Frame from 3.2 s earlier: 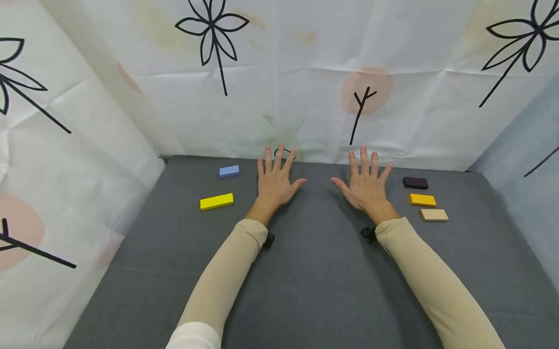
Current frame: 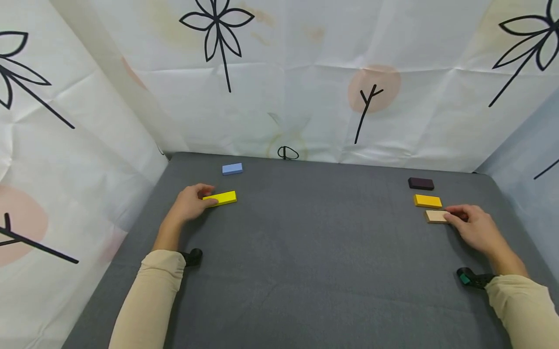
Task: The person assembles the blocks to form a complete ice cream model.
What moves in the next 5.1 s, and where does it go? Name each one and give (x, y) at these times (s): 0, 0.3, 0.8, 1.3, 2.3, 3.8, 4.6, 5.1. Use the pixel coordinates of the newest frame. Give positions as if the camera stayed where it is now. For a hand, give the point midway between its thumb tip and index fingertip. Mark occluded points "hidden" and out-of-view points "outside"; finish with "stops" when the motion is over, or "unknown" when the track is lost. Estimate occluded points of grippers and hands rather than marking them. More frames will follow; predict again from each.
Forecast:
long yellow block: (220, 199) (225, 199) (239, 200) (245, 202) (271, 205) (315, 215) (330, 216) (330, 216)
beige wooden block: (438, 216) (434, 217) (421, 216) (404, 213) (380, 205) (334, 189) (328, 188) (330, 188)
left hand: (214, 194) (219, 198) (233, 202) (239, 201) (269, 204) (314, 210) (324, 200) (320, 180)
right hand: (448, 211) (443, 215) (428, 214) (410, 211) (385, 203) (340, 188) stops

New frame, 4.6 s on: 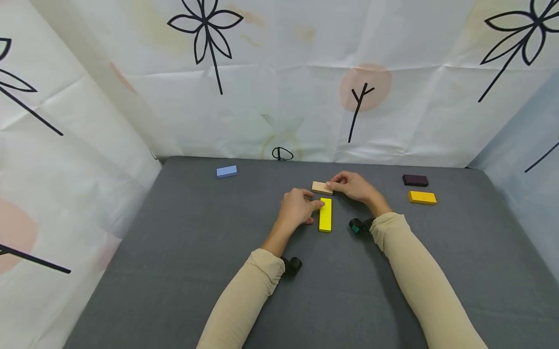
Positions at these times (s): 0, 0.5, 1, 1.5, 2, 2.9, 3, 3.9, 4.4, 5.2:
left hand: (319, 199) (314, 179) (315, 182) (315, 185) (316, 188) (315, 186) (315, 185) (328, 196) (333, 211) (329, 212)
right hand: (329, 185) (331, 185) (331, 186) (331, 187) (332, 190) (332, 189) (332, 188) (362, 176) (389, 175) (420, 182)

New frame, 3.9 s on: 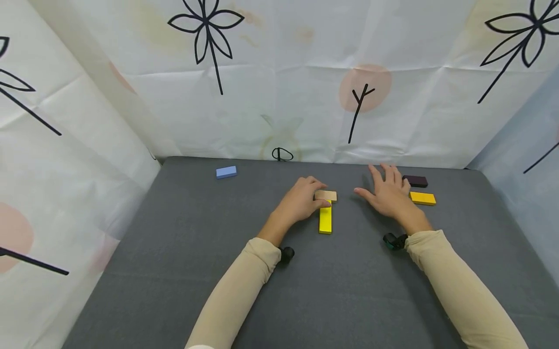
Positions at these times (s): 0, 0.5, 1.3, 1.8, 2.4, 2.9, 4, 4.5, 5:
orange block: (423, 198) (423, 198) (423, 198) (419, 197) (413, 199) (399, 197) (371, 190) (359, 188) (349, 186)
left hand: (328, 197) (333, 212) stops
right hand: (362, 176) (389, 176) (419, 183) (430, 190) (423, 194) (406, 193) (376, 187) (364, 184) (354, 183)

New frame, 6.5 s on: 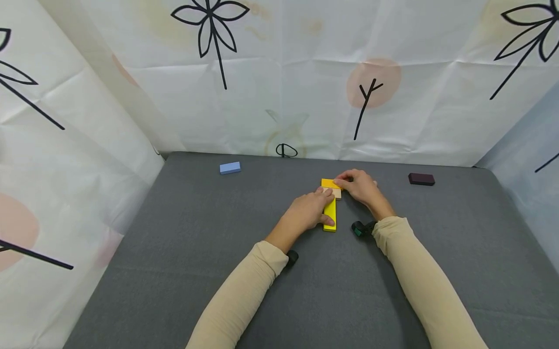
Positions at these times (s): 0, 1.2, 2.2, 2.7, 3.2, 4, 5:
dark brown block: (422, 178) (422, 178) (422, 178) (422, 178) (419, 178) (400, 180) (359, 177)
right hand: (336, 180) (349, 173) (405, 170) (422, 169) (430, 175) (411, 175) (366, 173)

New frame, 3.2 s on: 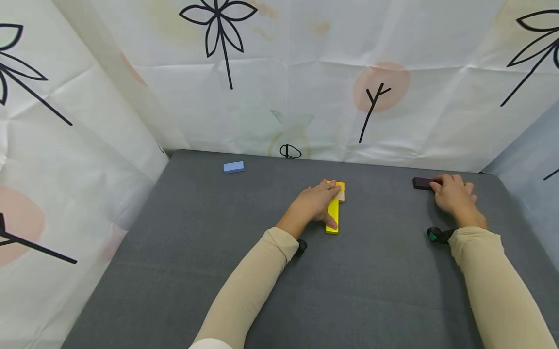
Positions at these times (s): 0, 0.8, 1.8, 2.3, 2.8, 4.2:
dark brown block: (425, 183) (405, 185) (363, 180) (349, 180) (338, 179) (332, 178)
right hand: (436, 180) (417, 180) (371, 176) (356, 176) (346, 177) (341, 175)

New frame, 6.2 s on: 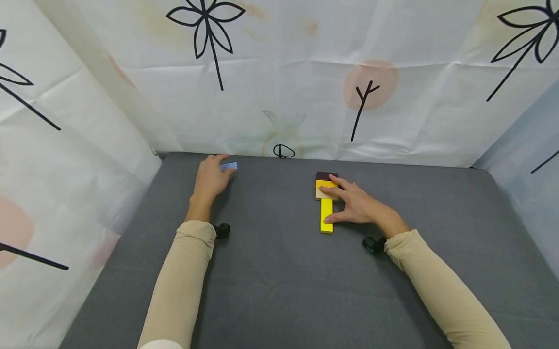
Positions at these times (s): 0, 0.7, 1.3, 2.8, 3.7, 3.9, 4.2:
light blue block: (229, 167) (228, 168) (233, 168) (277, 172) (301, 170) (305, 169) (308, 169)
left hand: (228, 162) (216, 166) (223, 167) (268, 169) (293, 168) (297, 167) (300, 167)

